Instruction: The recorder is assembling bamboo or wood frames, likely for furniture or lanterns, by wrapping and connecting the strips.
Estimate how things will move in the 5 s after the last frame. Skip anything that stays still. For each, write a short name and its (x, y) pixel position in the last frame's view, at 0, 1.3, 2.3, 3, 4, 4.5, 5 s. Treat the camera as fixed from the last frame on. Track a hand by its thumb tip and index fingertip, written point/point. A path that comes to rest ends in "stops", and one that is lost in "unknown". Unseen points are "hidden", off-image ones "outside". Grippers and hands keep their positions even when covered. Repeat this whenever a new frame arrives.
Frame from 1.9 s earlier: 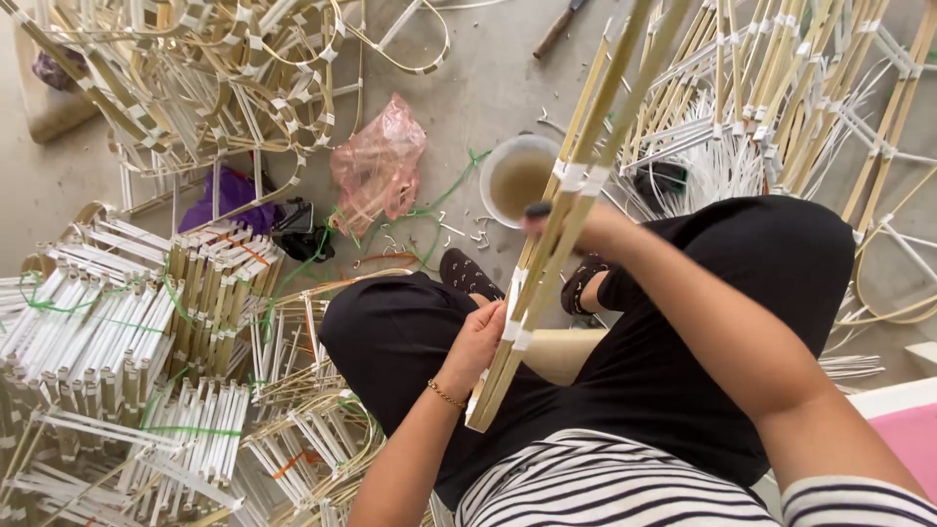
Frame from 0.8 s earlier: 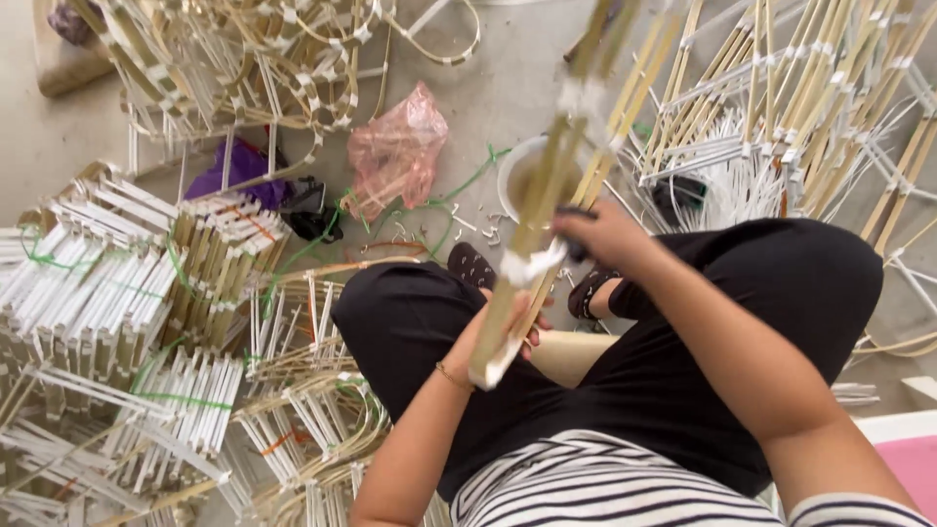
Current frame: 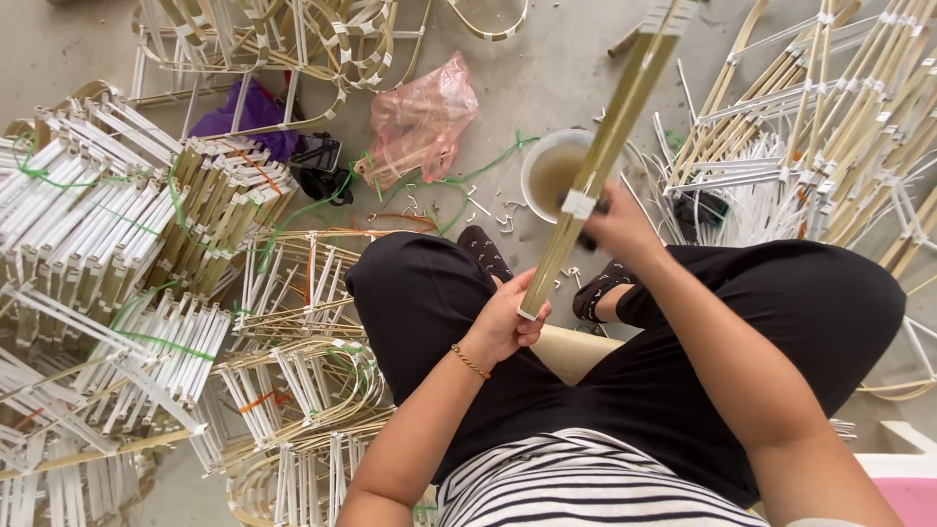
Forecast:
U-shaped bamboo frame with white crossbars: (637, 81) (623, 62) (657, 107) (713, 81) (640, 33) (732, 25) (620, 145)
dark cloth: (590, 222) (587, 220) (597, 255) (628, 253) hidden hidden hidden
left hand: (545, 303)/(557, 267) (539, 295)/(549, 281) (519, 270)/(489, 242) (502, 250)/(507, 237) (522, 245)/(529, 230) (568, 269)/(572, 250) (550, 250)/(552, 230)
right hand: (564, 211)/(561, 200) (565, 208)/(569, 194) (582, 249)/(567, 216) (612, 273)/(604, 235) (827, 209)/(795, 172) (689, 213)/(705, 161) (666, 297)/(670, 233)

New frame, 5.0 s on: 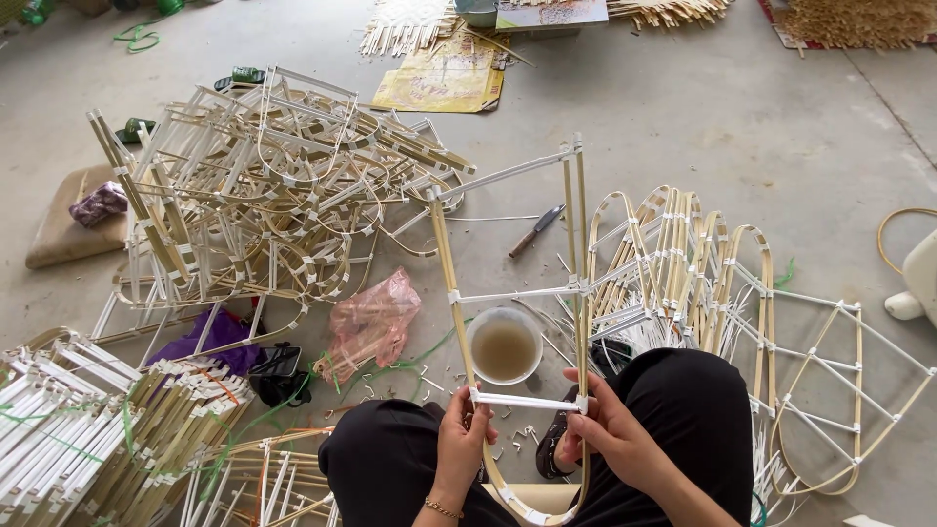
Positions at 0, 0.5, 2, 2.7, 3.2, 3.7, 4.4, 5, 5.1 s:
U-shaped bamboo frame with white crossbars: (517, 315) (515, 300) (583, 383) (578, 380) (579, 379) (543, 398) (531, 401) stops
left hand: (485, 402)/(484, 387) (471, 401)/(471, 382) (480, 487)/(471, 486) (507, 480)/(496, 483) (496, 481)/(495, 481) (455, 496)/(443, 497) (555, 491)/(546, 490) (533, 372)/(520, 336) (528, 333)/(507, 317)
right hand: (574, 416)/(564, 369) (579, 409)/(575, 361) (569, 490)/(556, 442) (538, 480)/(521, 453) (525, 480)/(509, 450) (585, 475)/(576, 428) (587, 499)/(575, 463) (591, 483)/(571, 458) (592, 484)/(576, 461)

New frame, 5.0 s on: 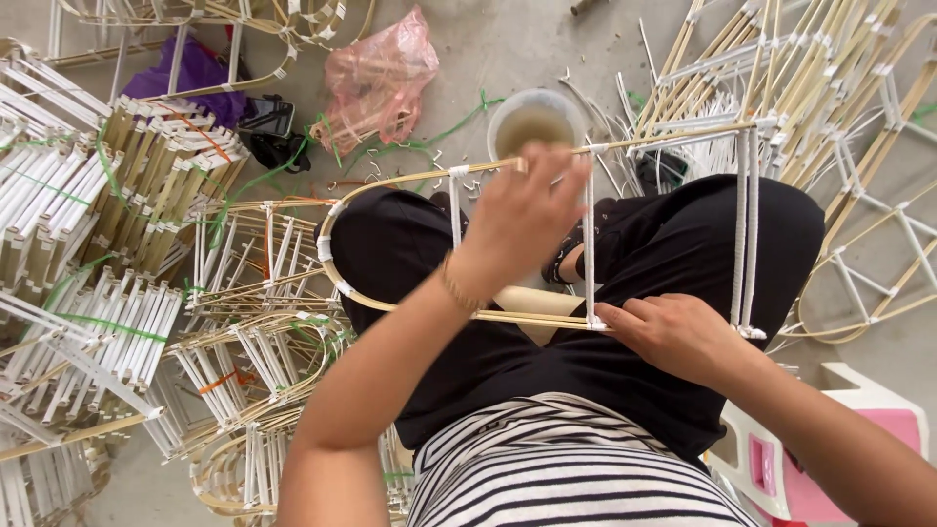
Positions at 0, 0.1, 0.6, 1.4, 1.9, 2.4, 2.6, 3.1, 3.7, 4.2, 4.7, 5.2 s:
U-shaped bamboo frame with white crossbars: (564, 234) (566, 235) (578, 248) (589, 243) (607, 128) (676, 286) (678, 279) (674, 214) (656, 224) (654, 229) (648, 216) (524, 103)
left hand: (585, 212)/(580, 162) (588, 157)/(563, 129) (564, 337)/(552, 327) (553, 322)/(541, 326) (583, 260)/(590, 237) (500, 286)/(493, 277) (479, 246)/(499, 221) (583, 150)/(566, 92) (557, 130)/(559, 104) (585, 189)/(578, 175) (570, 201)/(558, 178) (321, 11)/(339, 6)
right hand: (615, 335)/(599, 306) (616, 336)/(603, 311) (621, 390)/(623, 340) (591, 339)/(591, 334) (694, 322)/(697, 250) (766, 252)/(745, 239) (796, 241)/(779, 226) (792, 209)/(771, 216) (761, 247)/(747, 246) (771, 208)/(751, 209) (757, 204)/(733, 192) (676, 267)/(668, 234)

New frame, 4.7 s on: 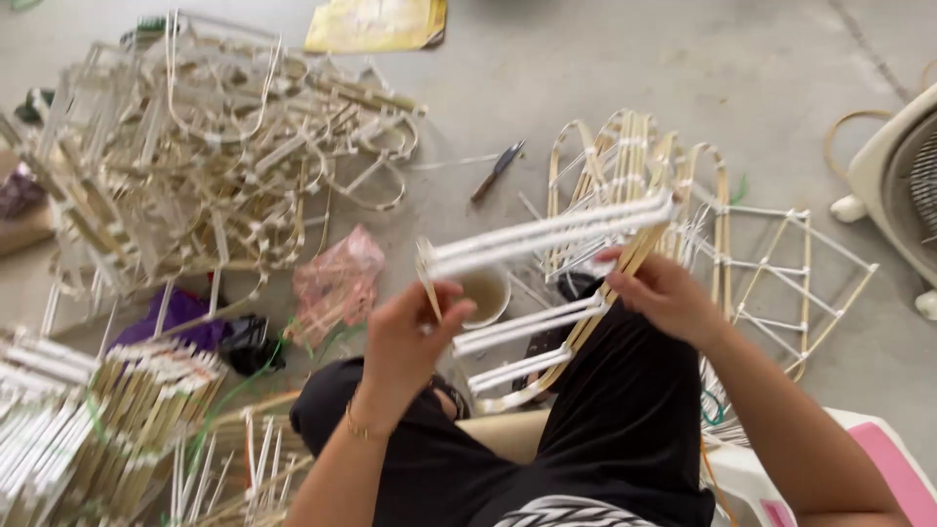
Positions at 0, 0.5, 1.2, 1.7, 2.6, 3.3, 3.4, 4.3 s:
U-shaped bamboo frame with white crossbars: (534, 307) (423, 256) (541, 201) (608, 250) (411, 193) (438, 219) (438, 237) (499, 199)
dark cloth: (793, 459) (793, 459) (793, 459) (793, 459) (815, 433) (526, 321) (509, 346) (507, 382)
left hand: (466, 310)/(454, 297) (270, 235)/(283, 230) (498, 347)/(489, 327) (485, 337)/(542, 360) (497, 369)/(497, 347) (480, 375)/(476, 366) (479, 374)/(475, 367) (492, 381)/(494, 366)
right hand: (611, 278)/(597, 275) (583, 342)/(569, 319) (639, 288)/(602, 278) (671, 273)/(623, 282) (830, 417)/(840, 414) (522, 298)/(519, 304) (504, 313)/(503, 317) (481, 353)/(497, 341)

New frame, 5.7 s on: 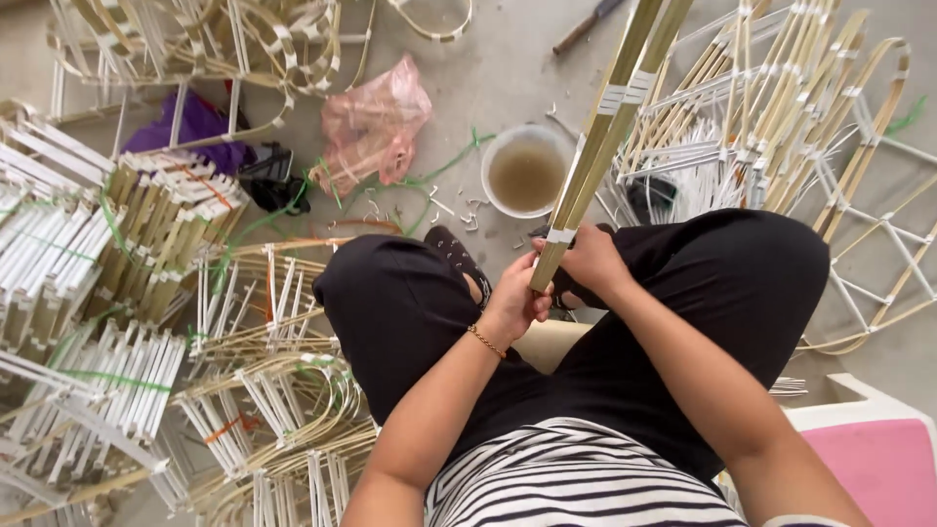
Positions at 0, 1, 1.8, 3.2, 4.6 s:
U-shaped bamboo frame with white crossbars: (618, 102) (497, 202) (493, 216) (623, 115) hidden
dark cloth: (571, 278) (572, 275) (570, 278) (603, 285) (833, 476)
left hand: (543, 275)/(549, 260) (536, 272)/(532, 277) (535, 272)/(533, 278) (461, 263)/(446, 248) (418, 209)/(409, 197)
right hand: (542, 249)/(553, 249) (550, 246)/(554, 230) (540, 253)/(562, 218) (606, 234)/(602, 226) (844, 447)/(877, 453)

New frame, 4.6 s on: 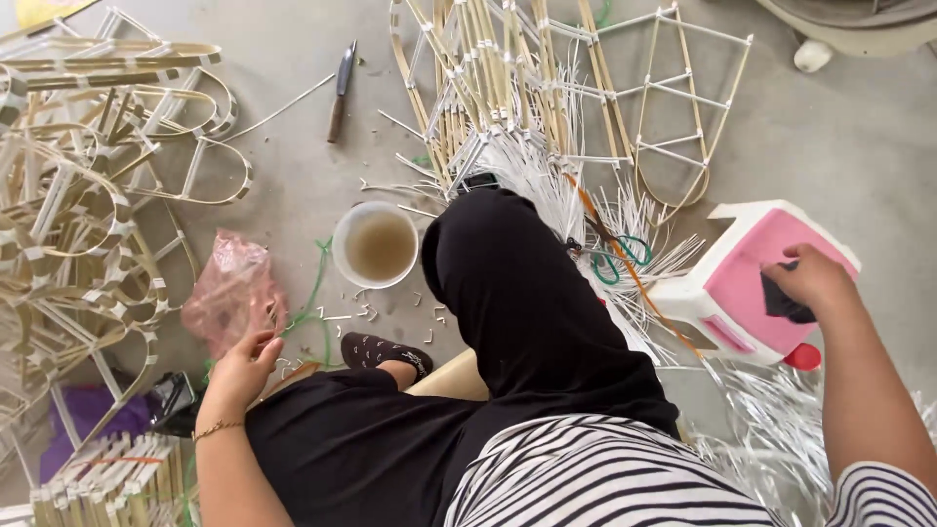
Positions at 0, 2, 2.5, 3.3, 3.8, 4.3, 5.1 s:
dark cloth: (785, 293) hidden hidden (721, 411) (721, 411) (721, 411) (765, 252)
U-shaped bamboo frame with white crossbars: (593, 95) (452, 222) (461, 164) (309, 149) (283, 187) (318, 177) (430, 164)
left hand: (281, 343)/(273, 334) (97, 321)/outside (239, 396)/(227, 382) (343, 392)/(327, 363) (287, 414)/(294, 364) (370, 385)/(353, 352) (409, 360)/(418, 331)

